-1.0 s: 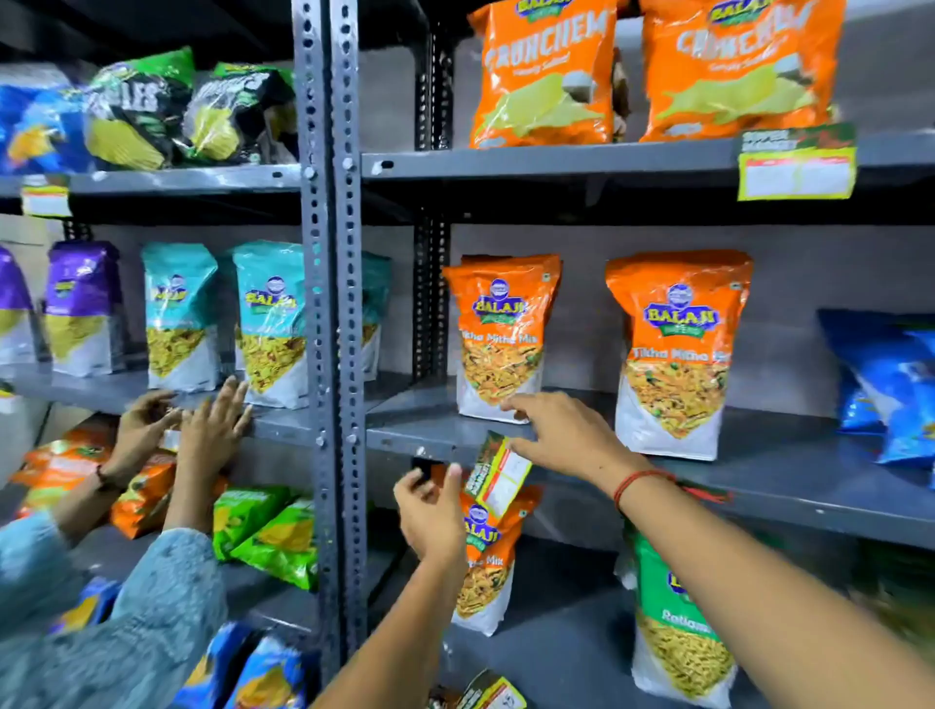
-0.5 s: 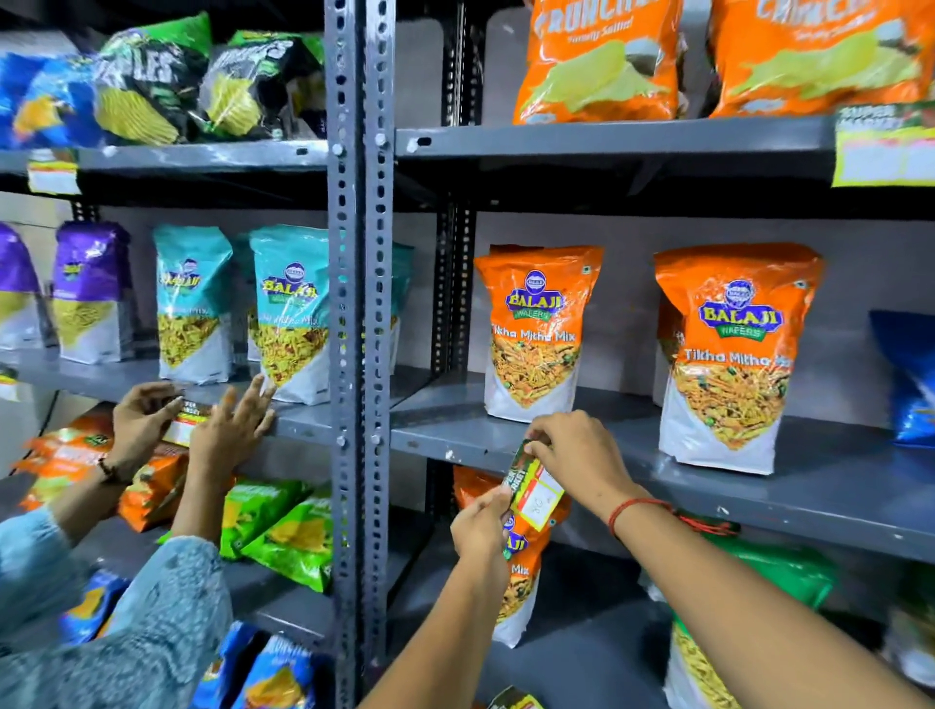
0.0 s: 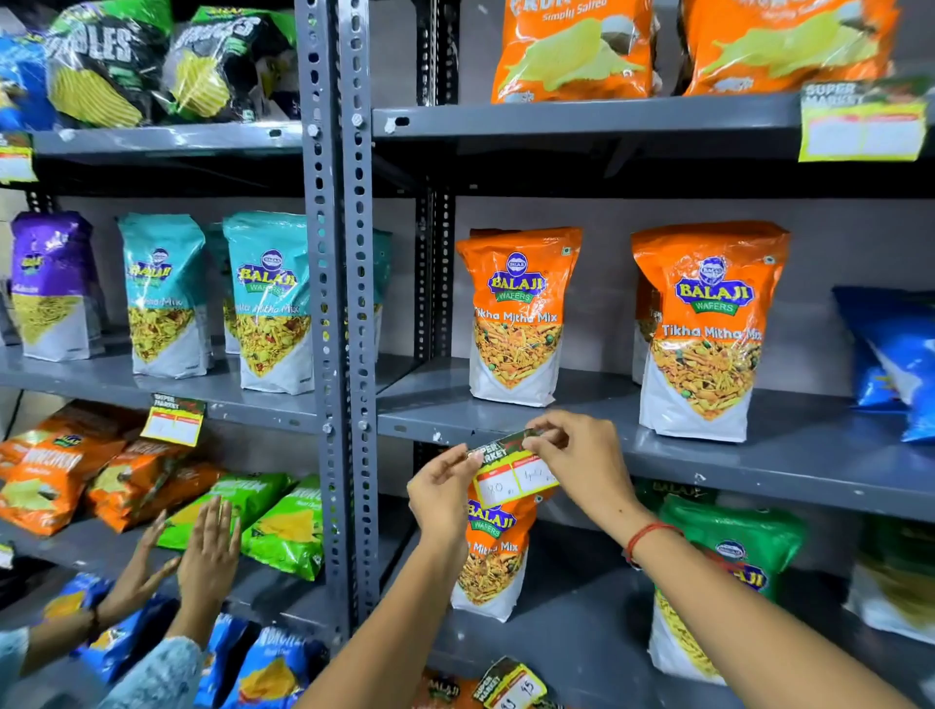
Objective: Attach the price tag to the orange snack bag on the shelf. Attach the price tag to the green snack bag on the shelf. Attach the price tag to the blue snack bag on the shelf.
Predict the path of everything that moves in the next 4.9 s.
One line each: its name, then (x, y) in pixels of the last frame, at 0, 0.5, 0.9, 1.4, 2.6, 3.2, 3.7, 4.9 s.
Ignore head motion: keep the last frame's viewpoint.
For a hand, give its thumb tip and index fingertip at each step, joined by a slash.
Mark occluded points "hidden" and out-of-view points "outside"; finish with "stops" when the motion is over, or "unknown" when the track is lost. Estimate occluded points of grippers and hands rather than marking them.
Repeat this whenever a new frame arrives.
yellow price tag marked 80/40: (511, 471) (511, 503) (510, 463) (514, 460) hidden (515, 460) stops
left hand: (483, 459)/(473, 456) (482, 478)/(477, 479) (482, 426)/(478, 433) (490, 424)/(470, 424) outside outside outside outside
right hand: (527, 443)/(526, 424) (540, 478)/(545, 485) (546, 443)/(552, 455) (551, 438)/(572, 420) outside outside outside outside

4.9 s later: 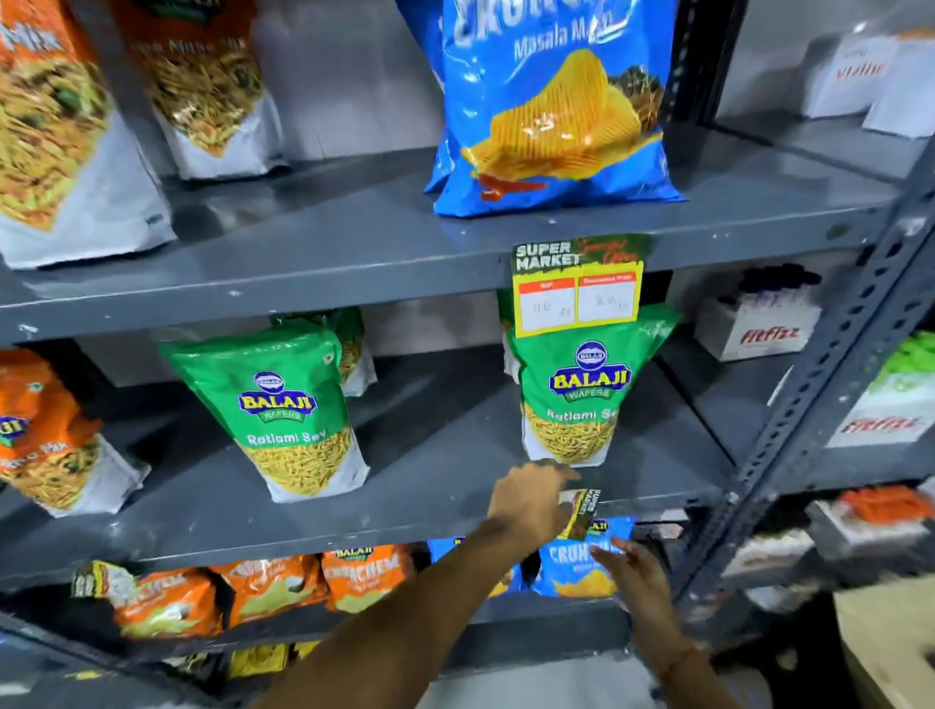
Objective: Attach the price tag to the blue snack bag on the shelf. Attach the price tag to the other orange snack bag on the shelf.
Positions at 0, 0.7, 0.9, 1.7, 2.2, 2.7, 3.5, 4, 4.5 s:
yellow supermarket price tag: (577, 513) (579, 524) (585, 542) (588, 526) (562, 523) hidden hidden hidden hidden
yellow price tag marked 99/95: (102, 582) (102, 582) (102, 582) (102, 582) (102, 582) (102, 582) (88, 581) (72, 616) (61, 596)
left hand: (568, 504)/(575, 475) (568, 487)/(560, 486) (559, 517)/(550, 524) (555, 512)/(546, 531) (460, 575)/(443, 584) (172, 671)/(174, 694) (90, 599)/(58, 612) (46, 606)/(44, 617) (35, 571)/(33, 576)
right hand: (585, 556)/(603, 545) (602, 544)/(602, 542) (616, 544)/(616, 538) (615, 514)/(616, 511) (544, 506)/(558, 500) (200, 584)/(192, 564) (72, 568)/(72, 568) (92, 598)/(84, 596) (64, 571)/(77, 574)

